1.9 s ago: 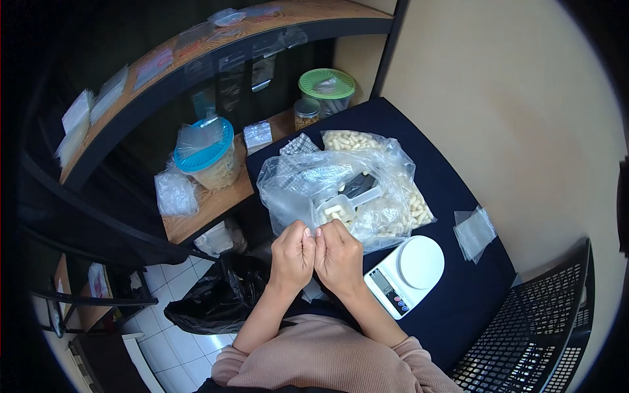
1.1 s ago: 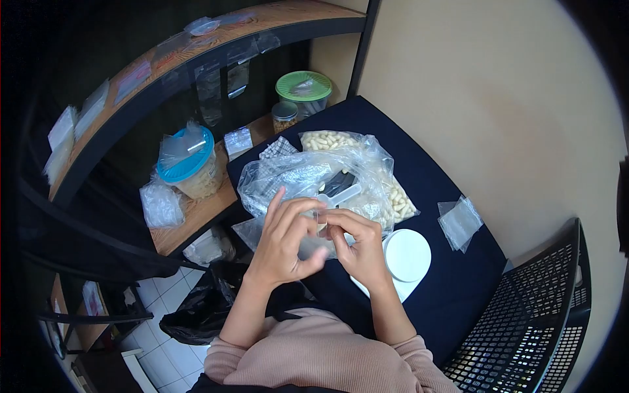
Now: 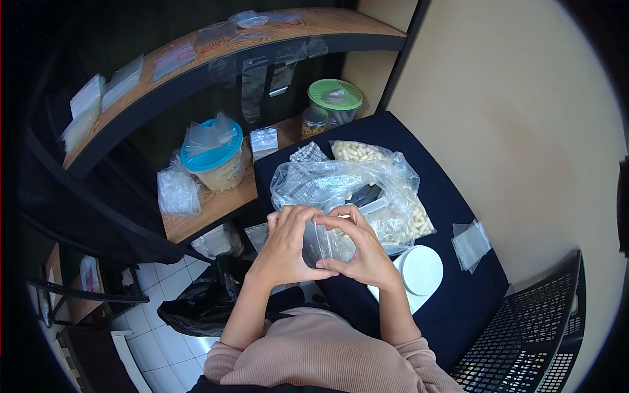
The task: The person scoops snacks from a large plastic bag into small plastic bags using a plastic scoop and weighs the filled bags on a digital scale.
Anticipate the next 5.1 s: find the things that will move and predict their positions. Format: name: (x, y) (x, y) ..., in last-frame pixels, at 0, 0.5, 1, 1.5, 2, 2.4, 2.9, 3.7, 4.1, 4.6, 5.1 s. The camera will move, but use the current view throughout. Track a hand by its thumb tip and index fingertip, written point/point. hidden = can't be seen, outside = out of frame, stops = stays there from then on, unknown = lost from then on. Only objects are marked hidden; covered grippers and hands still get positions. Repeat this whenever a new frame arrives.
small clear zip bag: (316, 242) (281, 258) (303, 266) (310, 262) (317, 264) (322, 261) (283, 262) (333, 213) (287, 227) (300, 255) (307, 264)
translucent plastic scoop: (367, 208) (348, 217) (362, 198) (362, 194) (352, 223) (352, 223) (363, 207) (357, 201) (360, 194) (339, 191) (377, 189)
left hand: (330, 269)/(319, 213) (294, 279)/(280, 233) (310, 289)/(309, 246) (317, 283)/(316, 242) (324, 283)/(325, 240) (328, 280)/(327, 237) (293, 288)/(297, 239) (344, 233)/(338, 186) (304, 247)/(292, 197) (312, 275)/(309, 233) (318, 283)/(318, 245)
right hand: (322, 264)/(317, 225) (374, 204)/(369, 197) (392, 201)/(384, 199) (388, 199)/(381, 196) (375, 213)/(366, 211) (370, 220)/(367, 217) (388, 207)/(385, 206) (377, 203)/(377, 195) (388, 196)/(388, 192) (366, 201)/(365, 197) (395, 190)/(395, 187)

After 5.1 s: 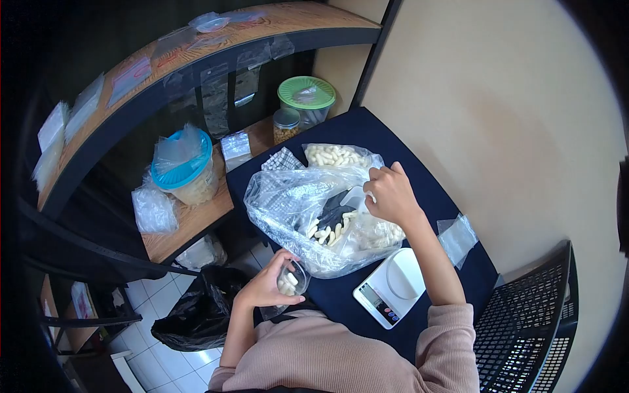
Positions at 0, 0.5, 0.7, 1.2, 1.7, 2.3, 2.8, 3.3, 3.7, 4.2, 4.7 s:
small clear zip bag: (289, 282) (301, 288) (302, 288) (287, 287) (283, 248) (304, 242) (265, 271) (273, 270) (273, 281) (287, 284) (292, 291)
translucent plastic scoop: (355, 197) (339, 220) (328, 234) (334, 223) (350, 209) (332, 219) (306, 210) (318, 216) (355, 205) (330, 238) (345, 223)
left hand: (302, 301)/(298, 261) (311, 308)/(310, 268) (312, 307)/(310, 265) (299, 310)/(296, 266) (304, 265)/(286, 213) (321, 256)/(298, 206) (280, 290)/(261, 241) (287, 285)/(282, 240) (285, 297)/(285, 256) (300, 300)/(301, 254) (303, 310)/(304, 272)
right hand: (375, 197)/(375, 193) (360, 212)/(355, 207) (347, 227)/(343, 221) (359, 216)/(355, 215) (377, 203)/(372, 202) (364, 225)/(361, 212) (337, 210)/(331, 205) (342, 220)/(344, 218) (372, 204)/(372, 200) (353, 237)/(349, 233) (366, 213)/(364, 209)

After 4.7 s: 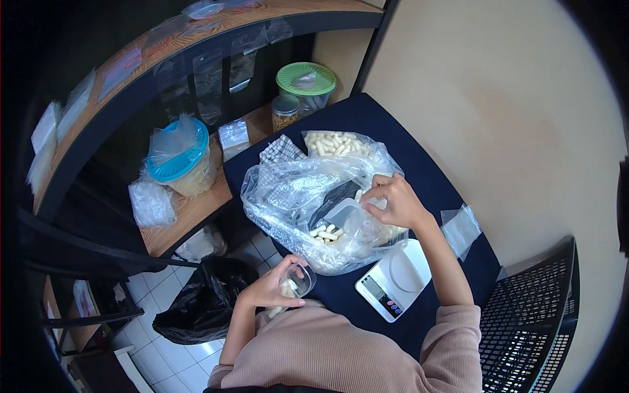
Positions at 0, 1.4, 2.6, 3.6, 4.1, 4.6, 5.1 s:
small clear zip bag: (293, 285) (302, 237) (279, 263) (437, 269) (415, 263) stops
translucent plastic scoop: (347, 214) (333, 222) (325, 227) stops
left hand: (304, 305)/(305, 265) (325, 251)/(306, 205) (280, 287)/(281, 207) (360, 313)/(352, 282) (347, 297)/(347, 292) (338, 286)/(337, 283) (335, 284)/(336, 273)
right hand: (369, 204)/(368, 200) (367, 212)/(365, 204) (347, 222)/(347, 213) (478, 272)/(478, 273) (452, 270)/(449, 271) (462, 278)/(450, 271) (461, 279)/(449, 271)

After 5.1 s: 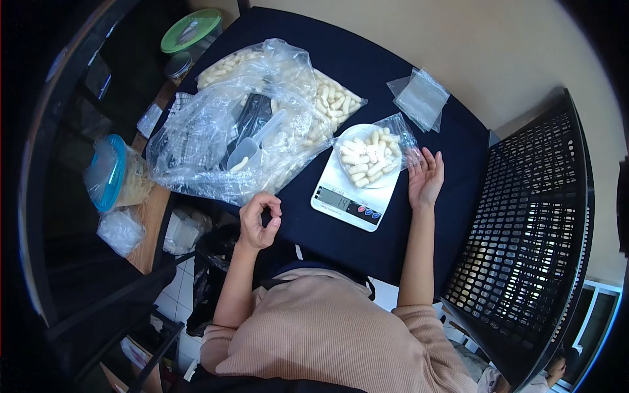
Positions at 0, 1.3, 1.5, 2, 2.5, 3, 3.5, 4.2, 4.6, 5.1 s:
small clear zip bag: (374, 153) (370, 155) (369, 153) (373, 153) (361, 147) (169, 243) (177, 209) (193, 187) (189, 216) (191, 213)
translucent plastic scoop: (247, 152) (247, 152) (247, 152) (247, 152) (247, 152) (247, 152) (248, 144) (193, 130) (253, 100) (264, 134)
left hand: (279, 216)/(277, 202) (282, 210)/(275, 199) (281, 210)/(275, 200) (281, 214)/(276, 201) (281, 252)/(247, 198) (173, 271)/(138, 179) (182, 222)/(149, 172) (202, 196)/(152, 158) (194, 242)/(165, 180) (197, 238)/(165, 175)
right hand: (441, 154)/(424, 148) (410, 151)/(411, 145) (418, 149)/(413, 145) (433, 150)/(419, 145) (404, 149)/(413, 130) (243, 138)/(230, 119) (274, 134)/(267, 122) (213, 133)/(189, 108) (266, 99)/(254, 93) (262, 117)/(262, 112)

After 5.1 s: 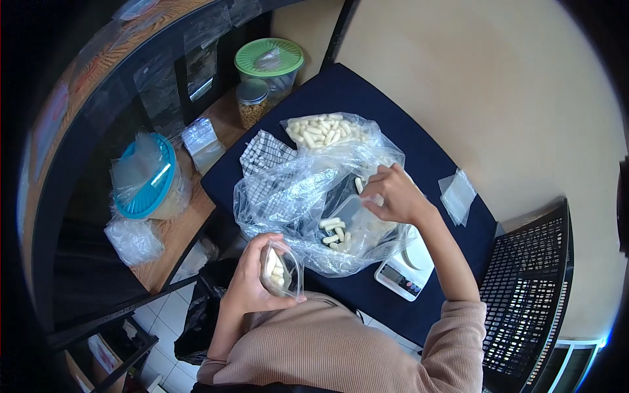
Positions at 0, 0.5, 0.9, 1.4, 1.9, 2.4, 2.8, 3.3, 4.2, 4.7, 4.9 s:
small clear zip bag: (279, 270) (281, 263) (300, 255) (320, 266) (385, 275) (429, 243) (426, 245) (426, 245) (404, 270) (382, 263) (389, 263)
translucent plastic scoop: (352, 210) (348, 215) (360, 220) (372, 207) (332, 215) stops
left hand: (301, 300)/(277, 234) (303, 287)/(273, 227) (328, 273)/(297, 219) (355, 290)/(319, 232) (409, 298)/(400, 242) (373, 303)/(374, 297) (367, 290)/(366, 286) (367, 290)/(365, 286) (417, 266)/(415, 242) (365, 237)/(379, 239) (372, 243)/(389, 238)
right hand: (368, 202)/(368, 197) (372, 207)/(372, 201) (392, 213)/(392, 203) (401, 211)/(404, 206) (412, 302)/(417, 289) (459, 251)/(456, 253) (477, 266)/(459, 249) (467, 260)/(463, 250) (441, 249)/(449, 226) (386, 233)/(389, 200) (400, 232)/(404, 199)

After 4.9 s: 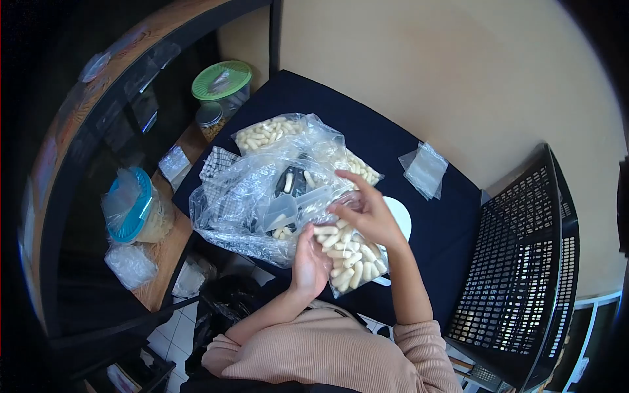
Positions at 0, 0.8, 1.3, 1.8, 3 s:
small clear zip bag: (347, 248) (392, 223) (392, 223) (381, 250) (339, 264)
left hand: (310, 226)/(332, 220) (333, 277)/(334, 270) (333, 276)/(333, 270) (367, 262)/(361, 233) (308, 238)/(321, 232)
right hand: (336, 210)/(336, 177) (452, 227)/(434, 214) (445, 223)/(434, 213) (409, 229)/(430, 195) (322, 228)/(325, 198)

